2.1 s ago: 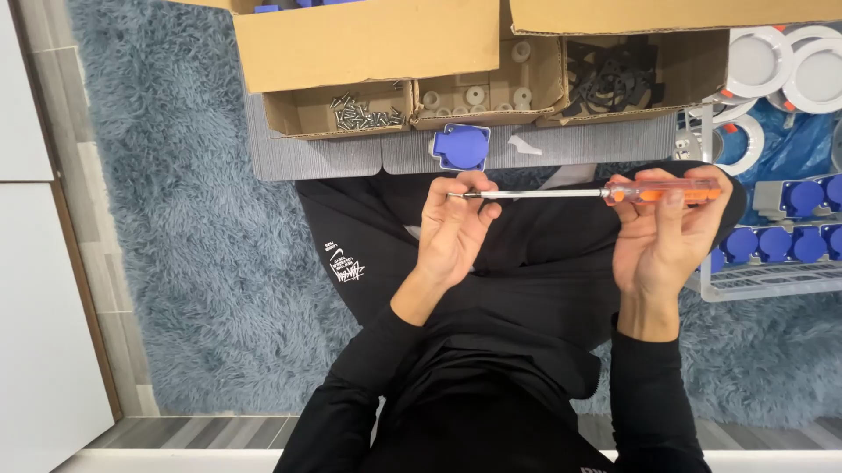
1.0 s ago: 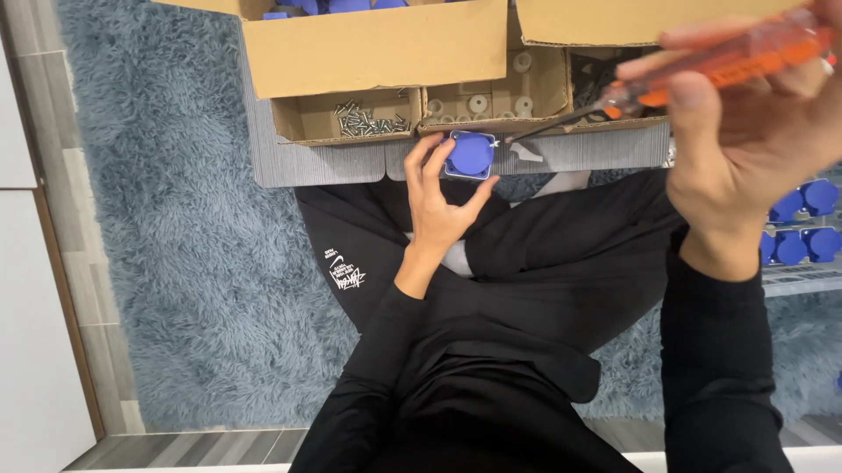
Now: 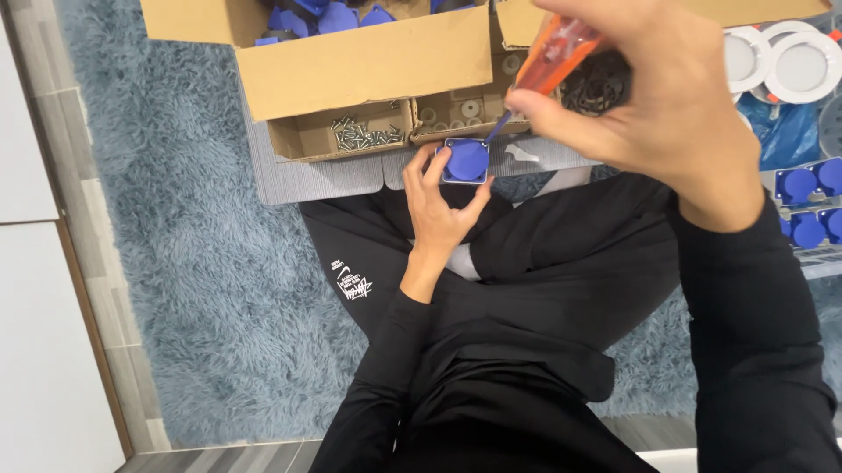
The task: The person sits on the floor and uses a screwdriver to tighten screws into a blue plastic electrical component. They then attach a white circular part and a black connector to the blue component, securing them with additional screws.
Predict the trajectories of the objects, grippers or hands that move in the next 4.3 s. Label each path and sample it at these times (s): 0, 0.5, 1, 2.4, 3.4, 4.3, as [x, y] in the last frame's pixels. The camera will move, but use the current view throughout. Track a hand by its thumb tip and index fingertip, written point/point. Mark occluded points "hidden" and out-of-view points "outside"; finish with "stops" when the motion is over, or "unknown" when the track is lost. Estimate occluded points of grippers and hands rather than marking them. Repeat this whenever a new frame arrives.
orange-handled screwdriver: [542, 71] [534, 68] [520, 67] [531, 76] [524, 89] [515, 123]
right hand: [518, 88]/outside [543, 110]/[516, 53] [495, 81]/[514, 0] [479, 42]/outside [473, 96]/[497, 32] [506, 104]/[526, 101]

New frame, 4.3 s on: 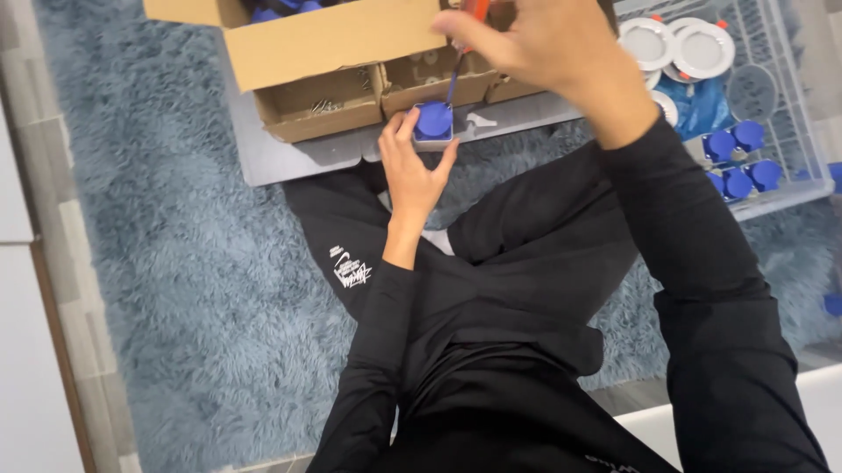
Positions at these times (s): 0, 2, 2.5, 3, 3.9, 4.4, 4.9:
orange-handled screwdriver: [464, 37] [457, 40] [451, 28] [454, 18] [452, 24] [470, 29] [470, 27]
right hand: [455, 18]/[471, 17] [464, 23]/[463, 5] [419, 15]/[454, 18] [461, 17]/[467, 7] [443, 35]/[470, 9] [465, 39]/outside [462, 35]/outside

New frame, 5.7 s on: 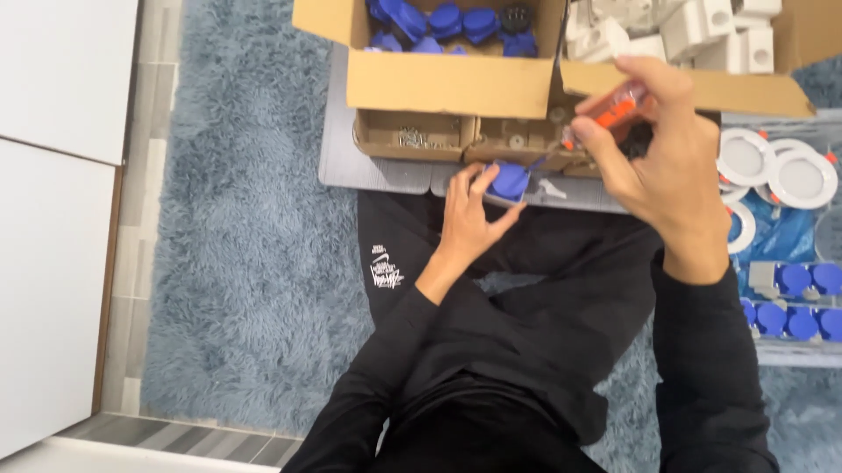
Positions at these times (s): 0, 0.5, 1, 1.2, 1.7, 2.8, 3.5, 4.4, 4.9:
orange-handled screwdriver: [595, 121] [594, 131] [482, 129] [494, 127] [591, 177] [636, 255] [624, 251] [625, 252] [634, 255]
small silver screw: hidden hidden hidden hidden [461, 135] [485, 230] [486, 229] [487, 233] [527, 290]
left hand: [520, 203]/[492, 165] [520, 206]/[493, 166] [521, 205]/[497, 167] [522, 207]/[498, 167] [510, 215]/[474, 174] [482, 235]/[482, 225] [481, 235]/[480, 225] [484, 240]/[485, 228] [499, 214]/[499, 181]
right hand: [580, 124]/[626, 58] [618, 124]/[653, 101] [471, 142]/[509, 122] [490, 142]/[531, 123] [613, 184]/[657, 182] [691, 260]/[720, 247] [680, 260]/[703, 245] [674, 259]/[699, 244] [649, 253]/[710, 218]

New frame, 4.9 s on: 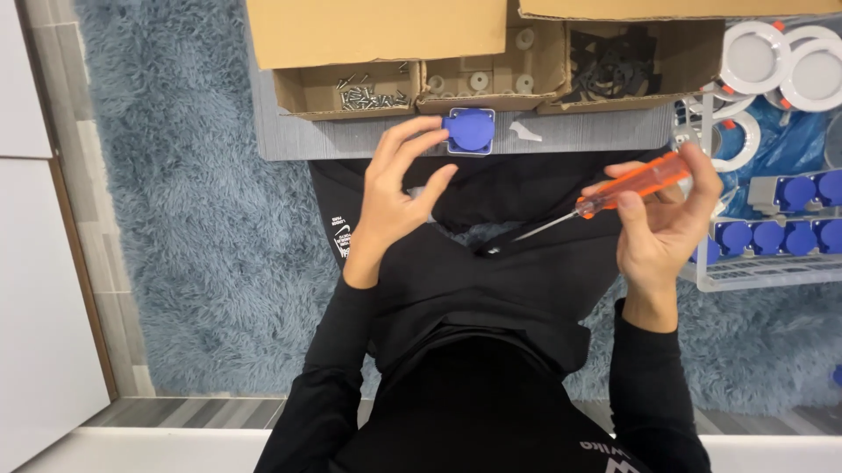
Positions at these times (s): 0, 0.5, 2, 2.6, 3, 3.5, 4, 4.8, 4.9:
orange-handled screwdriver: [605, 198] [664, 137] [578, 69] [560, 107] [563, 113] [564, 76] [566, 84] [573, 83] [564, 89]
blue-capped socket with white base: [470, 130] [461, 133] [470, 145] [477, 155] [473, 162] [473, 147] stops
small silver screw: [493, 250] [508, 173] [492, 128] hidden hidden hidden hidden hidden hidden
left hand: [452, 172]/[445, 134] [463, 160]/[473, 129] [488, 167]/[467, 130] [495, 171]/[474, 137] [493, 175]/[476, 144] [488, 164]/[468, 132] stops
right hand: [622, 193]/[688, 148] [676, 134]/[808, 86] [509, 68]/outside [568, 131]/[575, 32] [520, 100]/[575, 17] [545, 109]/outside [509, 87]/[567, 10] [517, 73]/[583, 7] [498, 78]/[573, 20]

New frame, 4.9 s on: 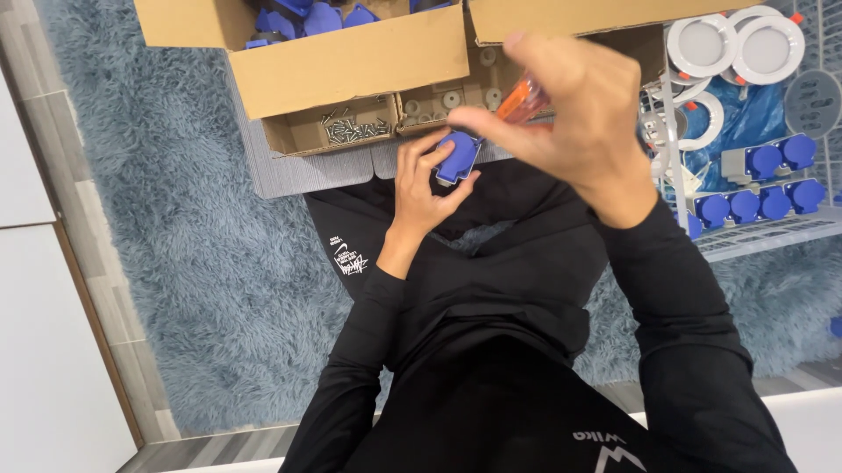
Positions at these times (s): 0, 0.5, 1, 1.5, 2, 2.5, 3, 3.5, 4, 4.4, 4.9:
orange-handled screwdriver: [516, 101] [511, 109] [516, 98] [517, 98] [512, 94] [511, 102] [510, 109] [508, 127] [522, 101] [529, 113] [516, 110]
right hand: [457, 98]/[510, 42] [507, 135]/[489, 61] [461, 100]/[509, 36] [524, 122]/[502, 40] [476, 89]/[504, 34] [490, 126]/[494, 45] [489, 126]/[497, 59] [467, 141]/[496, 79] [493, 118]/[511, 49] [456, 108]/[514, 56] [519, 136]/[494, 74]

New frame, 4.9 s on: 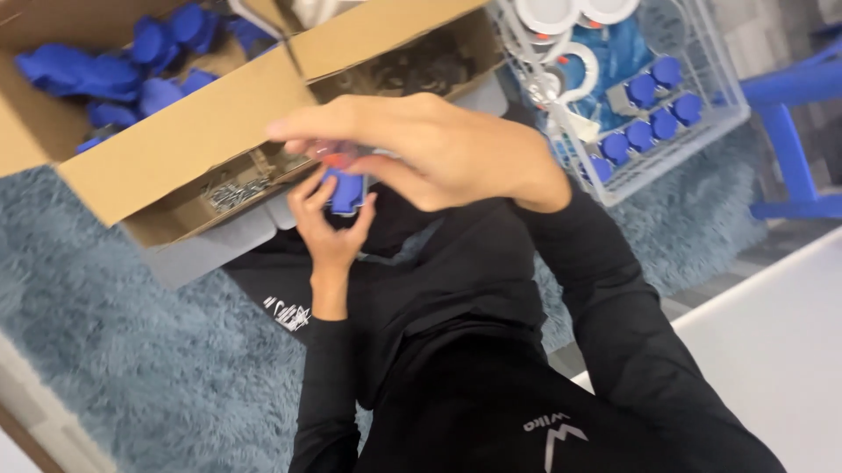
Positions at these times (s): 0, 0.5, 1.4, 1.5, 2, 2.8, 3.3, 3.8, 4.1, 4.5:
orange-handled screwdriver: [337, 156] [330, 169] [335, 153] [338, 148] [356, 151] [356, 141] [372, 150] [338, 155] [300, 188] [290, 187]
left hand: [370, 195]/[332, 179] [367, 199]/[334, 188] [375, 192]/[336, 175] [375, 191]/[336, 176] [375, 192]/[337, 180] [375, 193]/[336, 176] [377, 192]/[339, 176] [388, 189]/[342, 175] [392, 175]/[341, 167] [387, 204]/[336, 187]
right hand: [359, 175]/[288, 136] [303, 172]/[297, 127] [342, 174]/[283, 122] [328, 159]/[287, 115] [292, 167]/[307, 105] [325, 136]/[325, 88] [345, 130]/[360, 93] [358, 154]/[377, 119] [324, 190]/[339, 164] [297, 194]/[307, 173]

